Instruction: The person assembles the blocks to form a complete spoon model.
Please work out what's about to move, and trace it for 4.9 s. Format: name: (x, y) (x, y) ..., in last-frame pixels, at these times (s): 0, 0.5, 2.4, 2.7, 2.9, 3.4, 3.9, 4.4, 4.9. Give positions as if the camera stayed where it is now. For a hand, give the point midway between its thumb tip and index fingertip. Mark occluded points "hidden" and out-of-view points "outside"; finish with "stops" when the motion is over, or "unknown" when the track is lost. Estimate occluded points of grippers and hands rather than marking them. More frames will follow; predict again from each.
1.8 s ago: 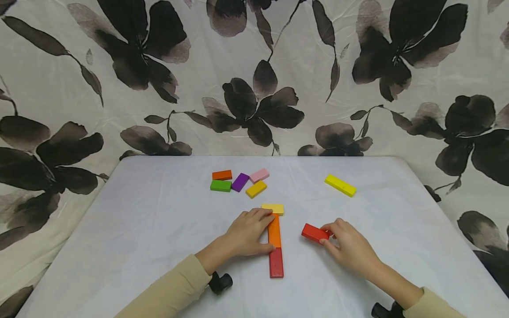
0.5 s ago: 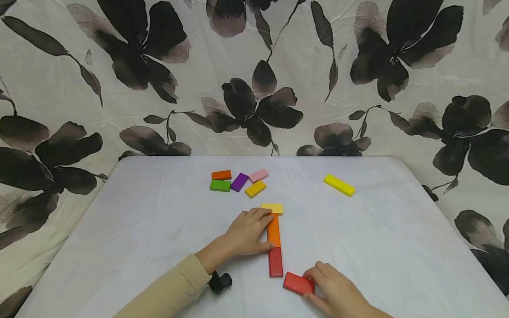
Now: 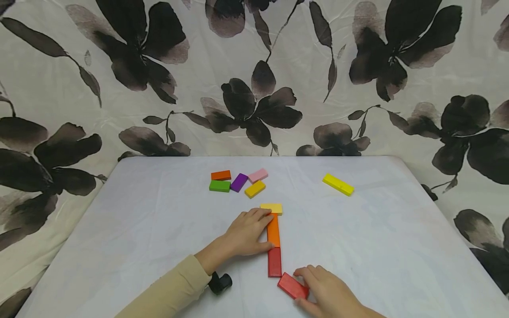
red rectangular block: (293, 288) (291, 295) (278, 294) stops
right hand: (284, 285) (284, 292) (263, 294) (262, 295) (261, 295) (272, 275) (287, 231) (308, 202) (326, 185)

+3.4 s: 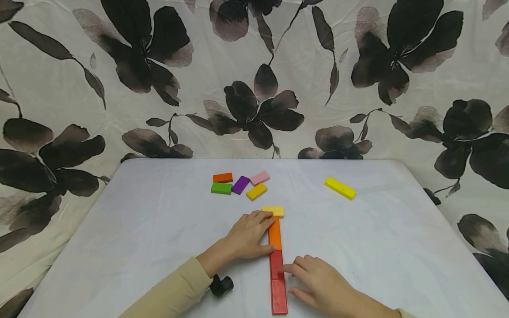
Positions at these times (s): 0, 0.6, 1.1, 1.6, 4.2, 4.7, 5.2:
long bright yellow block: (340, 188) (340, 188) (340, 188) (340, 187) hidden (321, 185) (307, 185)
right hand: (273, 278) (289, 234) (310, 204) (327, 187) unknown

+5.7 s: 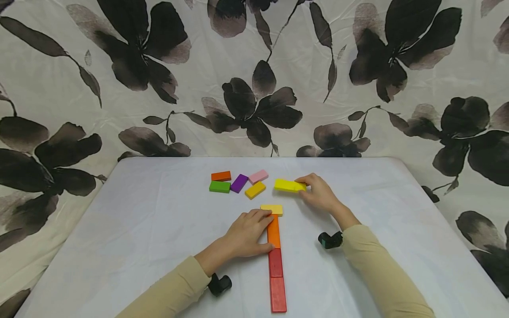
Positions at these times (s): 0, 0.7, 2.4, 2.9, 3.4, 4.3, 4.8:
long bright yellow block: (289, 186) (274, 195) (271, 201) stops
right hand: (286, 186) (271, 193) (267, 198) stops

